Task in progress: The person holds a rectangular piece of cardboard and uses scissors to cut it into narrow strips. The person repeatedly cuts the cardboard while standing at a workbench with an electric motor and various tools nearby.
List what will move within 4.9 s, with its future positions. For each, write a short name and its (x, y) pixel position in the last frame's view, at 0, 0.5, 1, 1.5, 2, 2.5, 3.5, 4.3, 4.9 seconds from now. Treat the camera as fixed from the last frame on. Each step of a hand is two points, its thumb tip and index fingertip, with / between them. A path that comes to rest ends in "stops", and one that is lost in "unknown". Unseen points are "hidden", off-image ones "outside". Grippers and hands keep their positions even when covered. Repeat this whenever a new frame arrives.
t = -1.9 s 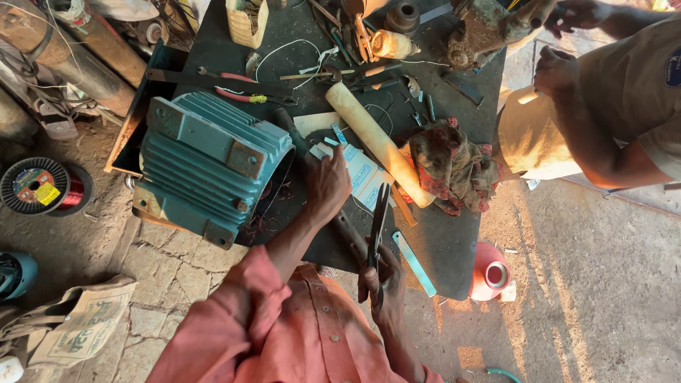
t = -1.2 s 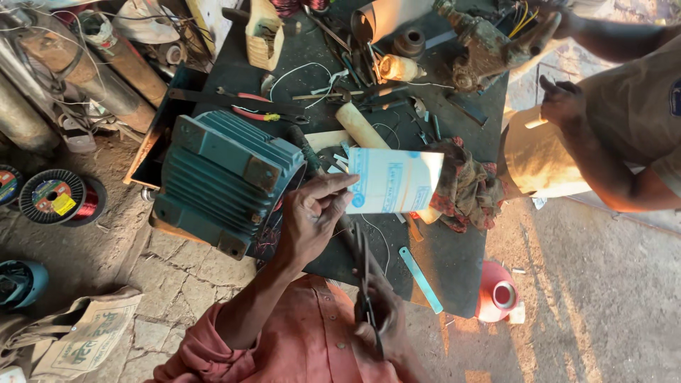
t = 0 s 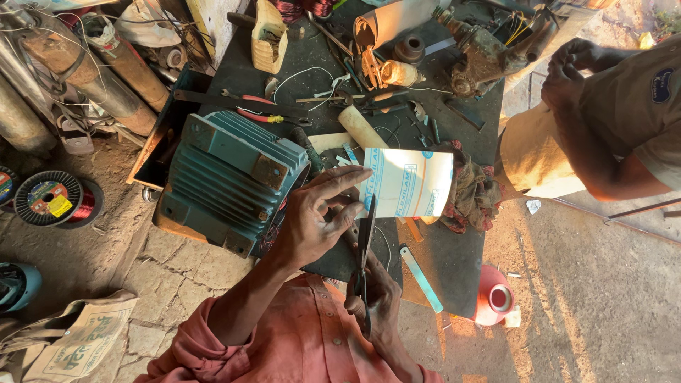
large black scissors: (363, 261) (368, 258) (374, 256) (377, 251) (378, 251) (370, 251) (397, 252) (364, 266) (367, 255)
white cardboard sheet with blue print: (406, 183) (414, 181) (425, 193) (431, 205) (427, 208) (388, 200) (368, 202) (396, 172) (409, 182)
left hand: (361, 208)/(366, 171) (361, 208)/(369, 166) (371, 220)/(378, 176) (376, 226)/(385, 183) (374, 234)/(380, 190) (368, 225)/(369, 187) (353, 200)/(351, 183) (357, 189)/(361, 162) (366, 203)/(376, 166)
right hand: (345, 301)/(359, 241) (349, 303)/(363, 243) (350, 301)/(365, 241) (352, 293)/(368, 240) (357, 293)/(375, 237) (351, 269)/(356, 243) (386, 277)/(390, 247) (352, 306)/(361, 249) (350, 297)/(360, 239)

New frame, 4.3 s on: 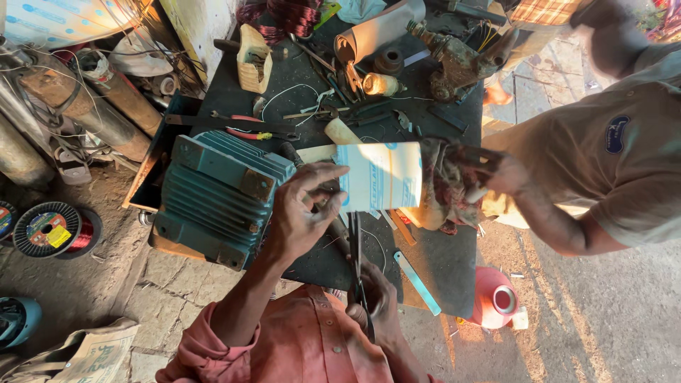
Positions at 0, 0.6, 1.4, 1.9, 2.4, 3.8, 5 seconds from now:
large black scissors: (356, 271) (358, 259) (366, 257) (362, 258) (368, 259) (383, 267) (347, 273)
white cardboard sheet with blue print: (379, 177) (391, 185) (403, 192) (407, 191) (405, 200) (353, 216) (374, 193)
narrow cardboard strip: hidden hidden hidden hidden (366, 226) (351, 194) hidden
left hand: (343, 196)/(344, 170) (351, 209)/(358, 172) (360, 218)/(365, 174) (361, 216)/(363, 174) (366, 230)/(370, 189) (337, 205)/(335, 183) (340, 222)/(343, 192)
right hand: (345, 310)/(353, 255) (342, 301)/(351, 245) (349, 308)/(359, 242) (344, 311)/(358, 245) (343, 302)/(362, 247) (376, 292)/(376, 266) (331, 316)/(342, 256)

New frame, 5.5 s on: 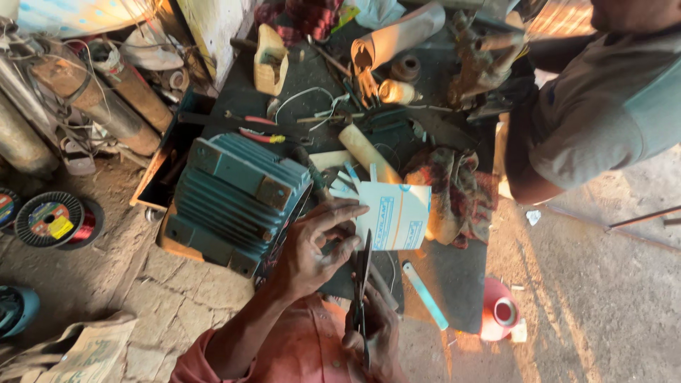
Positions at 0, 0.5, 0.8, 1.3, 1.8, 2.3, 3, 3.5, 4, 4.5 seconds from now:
large black scissors: (361, 293) (365, 286) (369, 285) (371, 281) (376, 278) (381, 285) (405, 288) (394, 299) (368, 279) (366, 276)
white cardboard sheet with blue print: (394, 216) (401, 211) (409, 221) (414, 221) (417, 229) (416, 247) (390, 257) (391, 217) (396, 197) (398, 201)
left hand: (357, 243)/(365, 208) (362, 238)/(370, 204) (366, 244)/(375, 207) (372, 240)/(378, 202) (376, 252)/(384, 214) (377, 266)/(385, 231) (382, 250)/(378, 224) (372, 217)/(370, 207) (365, 222)/(373, 187) (364, 226)/(374, 189)
right hand: (344, 338)/(356, 276) (346, 330)/(362, 270) (354, 333)/(366, 265) (348, 334)/(368, 262) (348, 324)/(369, 267) (353, 310)/(375, 274) (398, 316)/(399, 285) (371, 333)/(387, 290) (349, 318)/(361, 260) (348, 320)/(361, 260)

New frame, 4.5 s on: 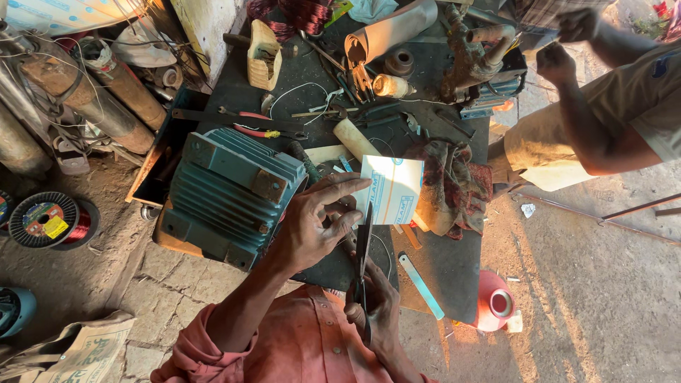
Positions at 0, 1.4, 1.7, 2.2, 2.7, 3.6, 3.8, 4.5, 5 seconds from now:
large black scissors: (362, 266) (373, 260) (378, 264) (379, 265) (368, 280) (403, 283) (373, 291) (363, 261) (363, 264)
white cardboard sheet with blue print: (390, 190) (408, 202) (419, 219) (413, 218) (384, 247) (389, 225) (381, 186) (387, 183) (387, 185)
narrow cardboard strip: hidden hidden hidden (381, 237) (364, 249) hidden hidden hidden hidden
left hand: (358, 216)/(367, 179) (371, 235)/(379, 190) (379, 238)/(387, 195) (377, 243)/(388, 201) (364, 257)/(365, 223) (377, 223)/(375, 213) (364, 196)/(364, 182) (359, 207)/(368, 172) (358, 211)/(367, 175)
right hand: (344, 308)/(357, 251) (343, 308)/(367, 248) (359, 315)/(369, 254) (359, 312)/(369, 255) (351, 290)/(352, 269) (391, 316)/(398, 274) (359, 329)/(370, 275) (341, 303)/(357, 244) (343, 305)/(357, 245)

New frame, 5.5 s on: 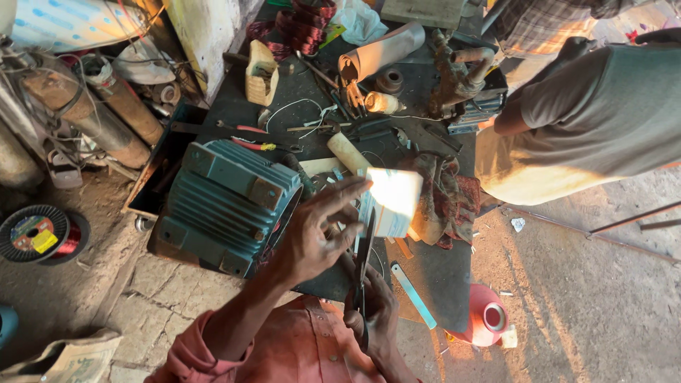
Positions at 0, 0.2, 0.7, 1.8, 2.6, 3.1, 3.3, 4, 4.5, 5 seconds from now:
large black scissors: (362, 271) (362, 269) (369, 265) (370, 271) (403, 280) (408, 292) (411, 290) (344, 307) (346, 301) (357, 282)
white cardboard sheet with blue print: (390, 203) (392, 206) (399, 214) (400, 220) (398, 253) (402, 258) (396, 257) (332, 210) (348, 197) (385, 179)
narrow cardboard strip: hidden hidden hidden (375, 233) (340, 235) (340, 235) (340, 235) hidden hidden hidden
left hand: (363, 230)/(367, 183) (361, 234)/(369, 188) (368, 241)/(373, 196) (368, 253)/(376, 212) (383, 252)/(379, 228) (404, 246)/(400, 223) (383, 244)/(381, 234) (312, 228)/(312, 204) (329, 217)/(330, 186) (363, 205)/(370, 167)
right hand: (343, 317)/(358, 253) (342, 315)/(359, 253) (350, 311)/(368, 253) (350, 305)/(363, 259) (399, 298)/(397, 271) (402, 304)/(400, 280) (394, 326)/(403, 275) (334, 346)/(339, 288) (334, 340)/(340, 284) (339, 318)/(353, 261)

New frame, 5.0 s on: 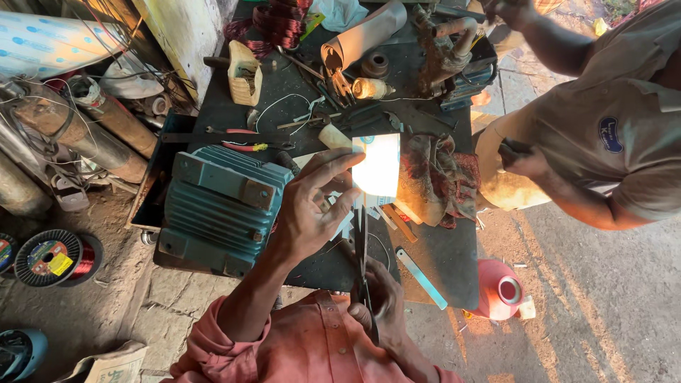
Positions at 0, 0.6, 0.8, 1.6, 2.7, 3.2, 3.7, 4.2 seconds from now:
large black scissors: (362, 271) (364, 263) (364, 265) (365, 265) (375, 266) (370, 283) (397, 274) (401, 288)
white cardboard sheet with blue print: (376, 166) (378, 178) (376, 180) (380, 192) (395, 212) (383, 241) (379, 252) (378, 219)
narrow cardboard strip: hidden hidden hidden hidden (374, 227) (367, 248) (358, 228) hidden
left hand: (357, 195)/(359, 155) (357, 207)/(363, 160) (356, 209)/(362, 163) (362, 224)/(366, 174) (370, 253)/(375, 200) (363, 265)/(364, 224) (363, 247)/(356, 219) (372, 227)/(371, 215)
right hand: (347, 309)/(356, 251) (350, 302)/(357, 244) (347, 303)/(357, 246) (351, 311)/(359, 247) (355, 303)/(366, 253) (358, 298)/(362, 268) (392, 296)/(390, 276) (386, 318)/(396, 277)

